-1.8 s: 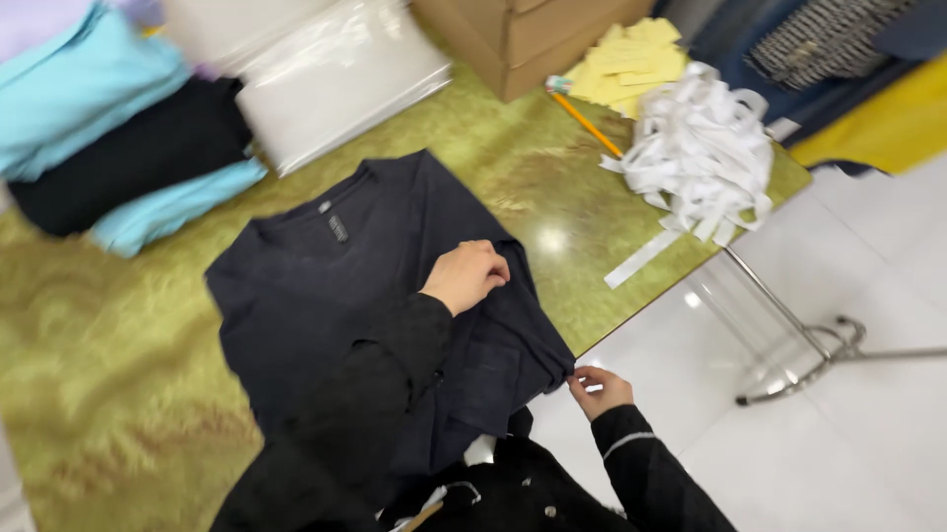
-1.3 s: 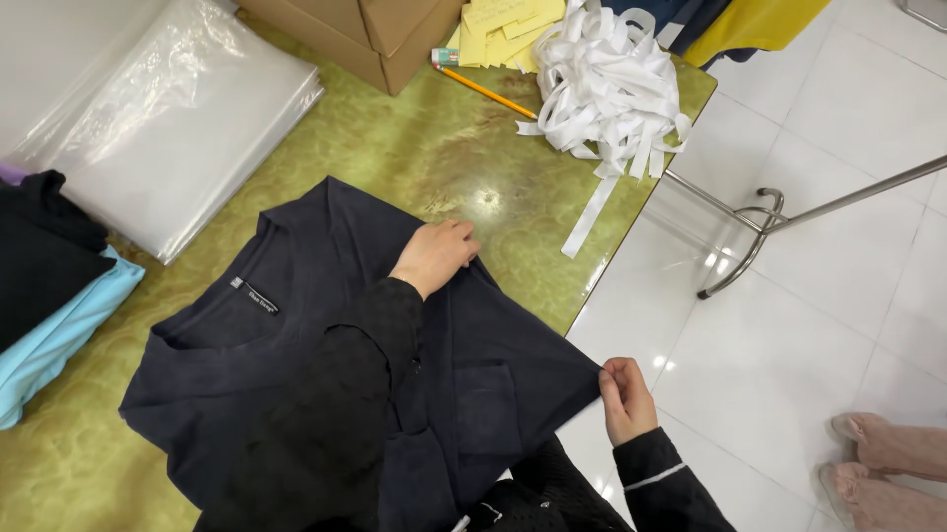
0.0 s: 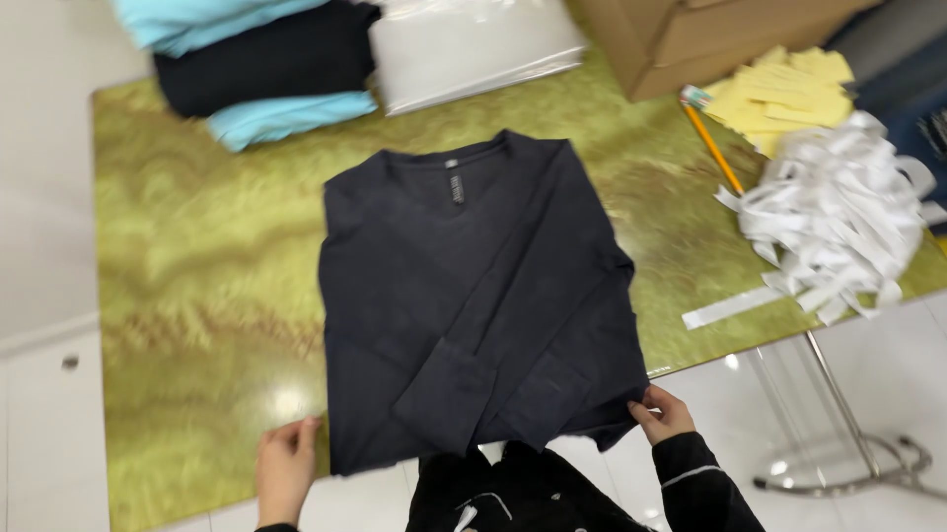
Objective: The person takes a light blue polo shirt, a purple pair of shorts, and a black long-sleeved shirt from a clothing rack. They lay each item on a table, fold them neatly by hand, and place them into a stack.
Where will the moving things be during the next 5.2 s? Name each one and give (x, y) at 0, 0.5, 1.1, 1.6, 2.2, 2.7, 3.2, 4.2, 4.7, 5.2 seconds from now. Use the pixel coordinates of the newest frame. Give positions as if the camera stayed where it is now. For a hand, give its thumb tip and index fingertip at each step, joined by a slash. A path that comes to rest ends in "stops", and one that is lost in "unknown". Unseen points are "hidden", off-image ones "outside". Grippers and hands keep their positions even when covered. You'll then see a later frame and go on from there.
black long-sleeved shirt: (476, 303) (486, 307) (494, 304) (476, 259) (461, 247) (463, 263) (464, 277) (472, 318) (479, 339) (481, 347)
left hand: (310, 422)/(314, 422) (347, 431)/(362, 439) (366, 416)/(347, 422) (353, 232)/(340, 236) (332, 190)/(321, 175) (337, 220)/(333, 204) (324, 254)/(327, 249) (342, 298)/(331, 279) (331, 337)/(331, 319) (346, 337)/(335, 314)
right hand: (632, 404)/(629, 401) (676, 355)/(672, 345) (658, 278)/(664, 253) (554, 168)/(568, 150) (552, 131)/(553, 116) (557, 158)/(553, 132) (584, 189)/(573, 192) (575, 217)/(581, 205) (606, 240)/(592, 230) (594, 252)/(580, 212)

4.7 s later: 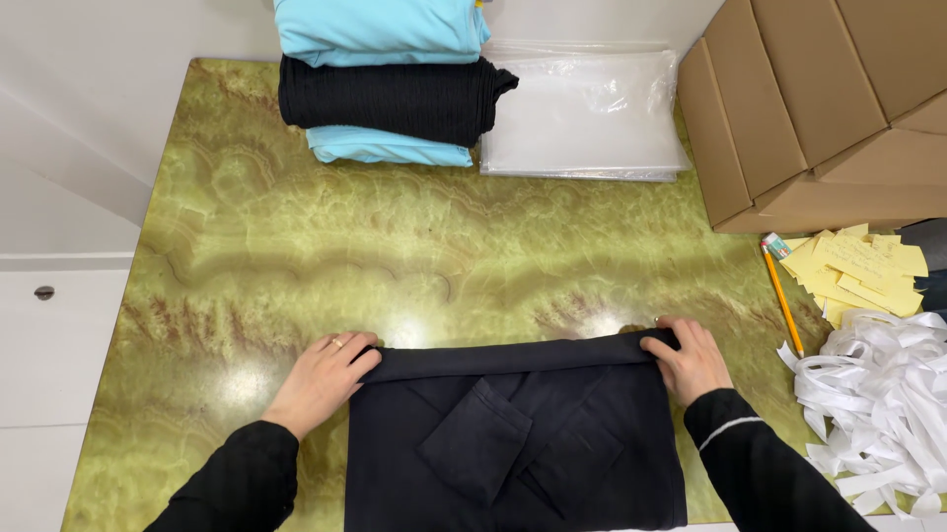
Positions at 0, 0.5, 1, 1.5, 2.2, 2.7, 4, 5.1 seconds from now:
black long-sleeved shirt: (515, 432) (513, 439) (511, 459) (509, 462) (499, 481) (506, 470) (491, 466) (501, 453)
left hand: (360, 381)/(369, 364) (377, 387)/(371, 357) (373, 443)/(371, 420) (380, 429)/(370, 401) (379, 464)/(370, 423) (369, 474)/(374, 448) (350, 462)/(353, 412) (359, 413)/(395, 390)
right hand: (657, 356)/(647, 344) (641, 365)/(637, 320) (641, 425)/(649, 406) (642, 403)/(646, 379) (624, 452)/(632, 392) (646, 421)/(640, 407) (645, 433)/(647, 419) (582, 465)/(604, 420)

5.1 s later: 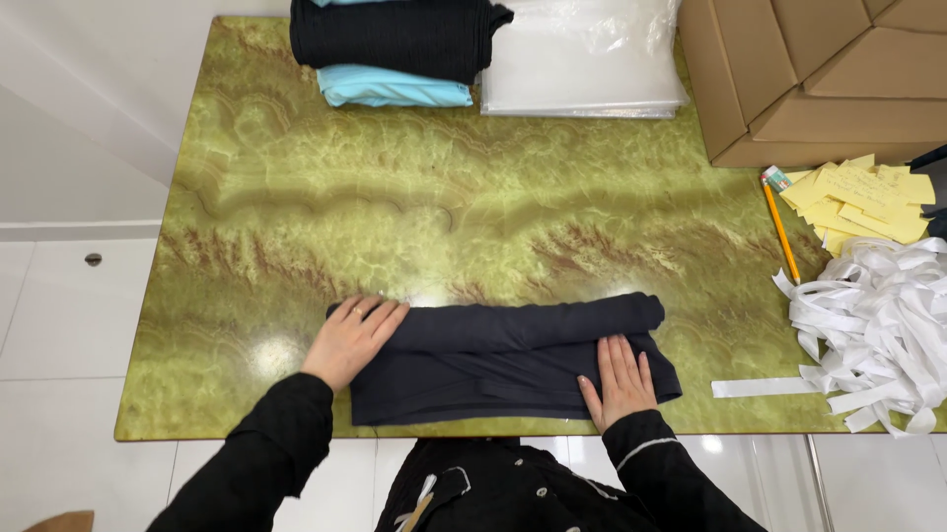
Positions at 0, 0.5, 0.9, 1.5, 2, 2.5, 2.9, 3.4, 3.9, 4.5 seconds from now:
black long-sleeved shirt: (503, 359) (504, 365) (508, 370) (514, 386) (509, 384) (510, 374) (620, 349) (602, 340) (605, 340) (514, 292)
left hand: (373, 325)/(406, 303) (420, 345)/(420, 313) (411, 360)/(401, 337) (431, 399)/(423, 341) (439, 427)/(418, 388) (411, 417)/(406, 404) (684, 375)/(653, 345) (570, 372)/(629, 346) (580, 367)/(630, 349) (473, 291)/(441, 271)
right hand: (582, 379)/(602, 338) (606, 322)/(609, 300) (604, 344)/(607, 314) (613, 370)/(601, 332) (622, 405)/(608, 372) (525, 367)/(511, 355) (578, 343)/(550, 341) (643, 355)/(630, 349) (630, 322)/(638, 293) (549, 288)/(573, 279)

